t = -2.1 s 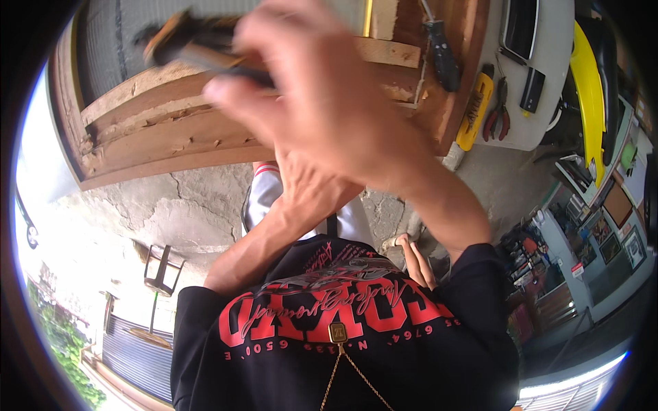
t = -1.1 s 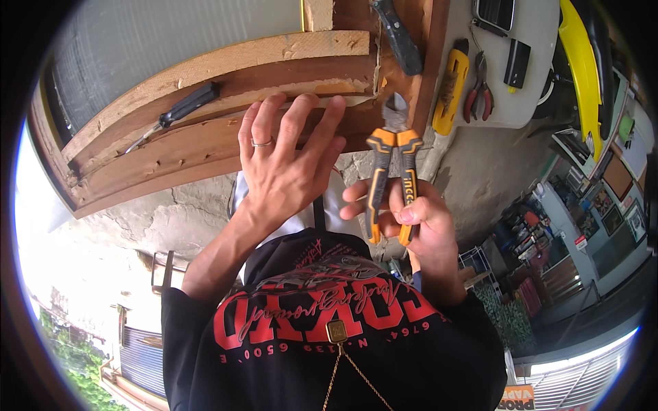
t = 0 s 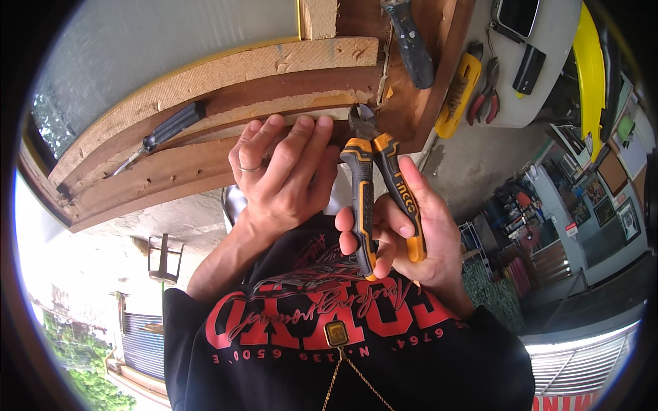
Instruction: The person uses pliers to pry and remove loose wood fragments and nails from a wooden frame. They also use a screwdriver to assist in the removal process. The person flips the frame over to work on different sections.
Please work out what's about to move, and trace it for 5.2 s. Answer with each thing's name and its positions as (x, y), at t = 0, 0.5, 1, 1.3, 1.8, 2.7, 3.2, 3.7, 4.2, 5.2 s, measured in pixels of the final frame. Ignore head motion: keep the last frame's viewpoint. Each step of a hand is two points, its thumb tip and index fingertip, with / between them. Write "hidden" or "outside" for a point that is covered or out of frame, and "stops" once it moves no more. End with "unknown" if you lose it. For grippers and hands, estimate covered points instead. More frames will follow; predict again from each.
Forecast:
orange and black cutting pliers: (378, 177) (389, 180) (379, 175) (375, 163) (380, 161) (380, 158) (384, 167) (378, 166) (378, 168) (388, 166)
left hand: (322, 151)/(326, 123) (330, 157)/(334, 128) (327, 155)/(334, 123) (326, 150)/(333, 120) (325, 137)/(332, 109) (354, 100)/(356, 85) (324, 90)/(322, 87) (354, 100)/(336, 94) (261, 142)/(264, 144) (327, 162)/(323, 137)
right hand: (410, 156)/(414, 230) (422, 154)/(427, 229) (410, 158)/(382, 215) (401, 153)/(379, 212) (413, 151)/(389, 213) (396, 168)/(368, 194) (394, 175)/(386, 214) (386, 178)/(386, 215) (390, 182)/(390, 217) (422, 140)/(423, 217)

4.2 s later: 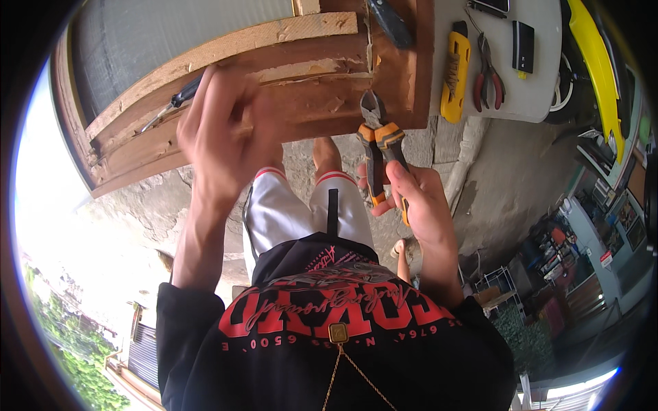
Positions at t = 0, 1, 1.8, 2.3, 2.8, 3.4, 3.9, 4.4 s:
orange and black cutting pliers: (381, 147) (390, 141) (392, 144) (394, 139) (393, 132) (387, 127) (381, 135) (385, 135)
left hand: (264, 102)/(264, 99) (328, 134)/(320, 104) (357, 130)/(330, 90) (364, 136)/(332, 96) (366, 140)/(333, 89) (361, 136)/(331, 85) (346, 137)/(329, 86) (347, 131)/(334, 88)
right hand: (394, 158)/(400, 205) (424, 117)/(429, 187) (423, 128)/(427, 181) (428, 114)/(431, 171) (411, 108)/(408, 176) (399, 121)/(385, 164) (362, 167)/(368, 184) (368, 163)/(370, 173)

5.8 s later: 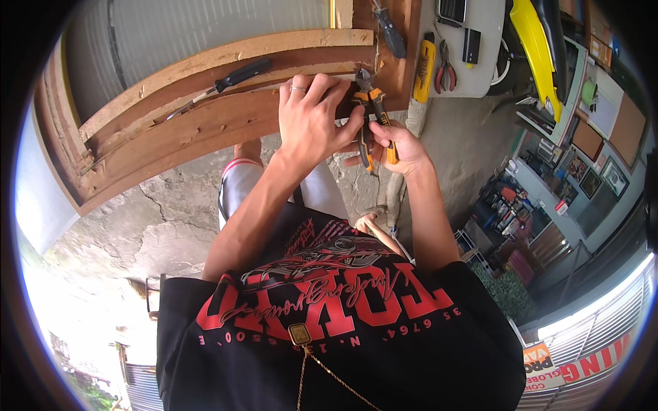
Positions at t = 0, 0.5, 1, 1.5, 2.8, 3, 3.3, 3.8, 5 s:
orange and black cutting pliers: (373, 111) (369, 111) (356, 164) (339, 158) (389, 117) (389, 117) (392, 117) (396, 111) (392, 99)
left hand: (357, 110)/(347, 83) (352, 110)/(344, 83) (334, 145)/(330, 128) (285, 111)/(287, 110) (354, 117)/(355, 89) (355, 117)/(357, 88) (356, 116)/(359, 87) (356, 109)/(355, 86) (353, 102)/(339, 82)
right hand: (377, 121)/(371, 132) (358, 130)/(355, 142) (361, 182)/(369, 174) (340, 175)/(356, 174) (406, 100)/(425, 142) (405, 101)/(426, 141) (407, 99)/(433, 134) (411, 90)/(437, 122) (397, 79)/(384, 117)

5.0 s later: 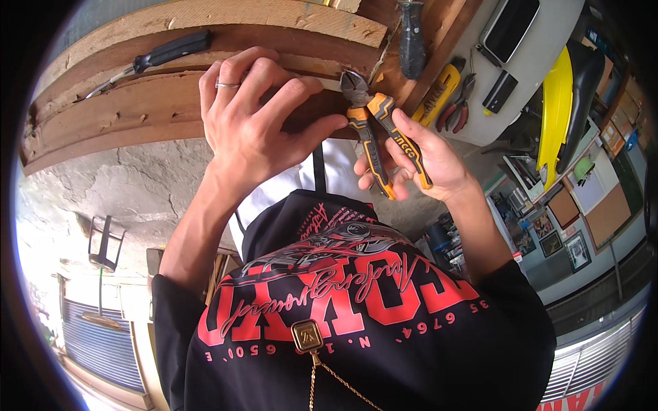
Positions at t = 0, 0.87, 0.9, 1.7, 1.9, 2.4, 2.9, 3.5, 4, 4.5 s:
orange and black cutting pliers: (382, 127) (322, 191) (309, 204) (394, 136) (396, 132) (400, 136) (410, 135) (418, 129) (401, 114) (386, 146)
left hand: (328, 116)/(317, 86) (269, 170)/(268, 151) (260, 182)/(259, 167) (262, 164)/(244, 182) (323, 165)/(313, 148) (364, 120)/(355, 95) (368, 120)/(360, 93) (374, 118)/(364, 92) (373, 117)/(339, 121) (332, 138)/(311, 110)
right hand: (400, 105)/(364, 146) (311, 218)/(346, 209) (306, 225)/(341, 216) (428, 113)/(430, 182) (427, 109)/(437, 178) (425, 109)/(446, 180) (429, 99)/(455, 171) (425, 92)/(397, 136) (403, 125)/(423, 155) (379, 173)/(415, 164)

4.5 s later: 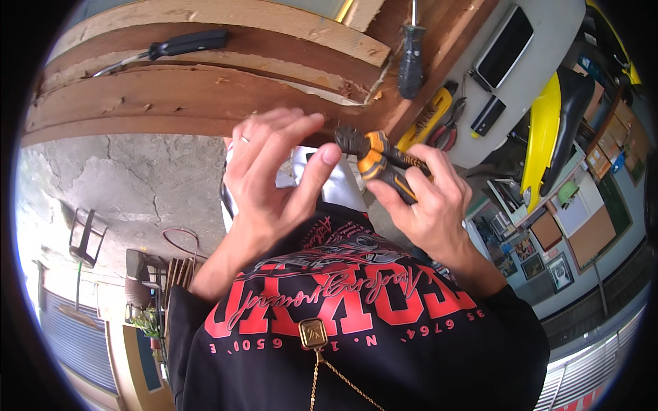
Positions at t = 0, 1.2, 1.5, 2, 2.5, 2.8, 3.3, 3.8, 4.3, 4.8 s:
orange and black cutting pliers: (380, 161) (243, 171) (212, 152) (326, 188) (344, 211) (332, 201) (179, 168) (116, 148) (123, 152) (115, 149)
black-handled flat screwdriver: (168, 48) (164, 103) (161, 107) (257, 130) (255, 136) (238, 123) (69, 109) (75, 107) (73, 109) (72, 112)
left hand: (332, 148)/(316, 119) (145, 122)/(147, 100) (142, 127)/(141, 111) (229, 145)/(229, 123) (224, 153)/(224, 132) (211, 143)/(208, 119) (65, 129)/(60, 108) (73, 130)/(66, 117) (74, 131)/(66, 117) (69, 134)/(65, 125)
right hand: (372, 187)/(406, 180) (261, 181)/(263, 245) (223, 161)/(232, 230) (343, 204)/(321, 245) (352, 224)/(334, 253) (343, 218)/(324, 247) (172, 194)/(187, 230) (99, 177)/(126, 221) (107, 180)/(129, 215) (98, 179)/(120, 171)

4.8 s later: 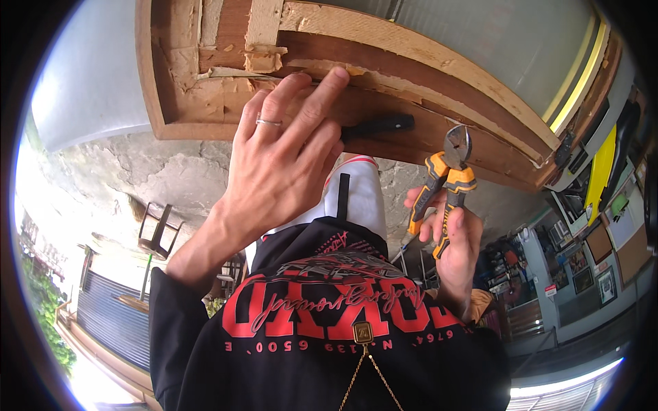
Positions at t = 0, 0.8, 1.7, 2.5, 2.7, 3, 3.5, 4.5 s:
orange and black cutting pliers: (447, 185) (464, 188) (369, 152) (267, 162) (263, 162) (259, 160) (245, 155) (285, 153)
black-handled flat screwdriver: (365, 128) (362, 132) (286, 135) (318, 145) (320, 144) (318, 146) (324, 146) (278, 157)
left hand: (325, 147)/(322, 134) (327, 145)/(318, 138) (253, 151)/(241, 152) (253, 177)/(260, 141) (252, 181)/(261, 142) (251, 184)/(263, 142) (254, 177)/(256, 153) (255, 172)/(255, 160)
right hand: (458, 212)/(420, 198) (479, 211)/(446, 233) (414, 165)/(395, 237) (322, 136)/(289, 236) (320, 138)/(280, 236) (316, 138)/(273, 237) (304, 131)/(247, 227) (327, 107)/(272, 197)

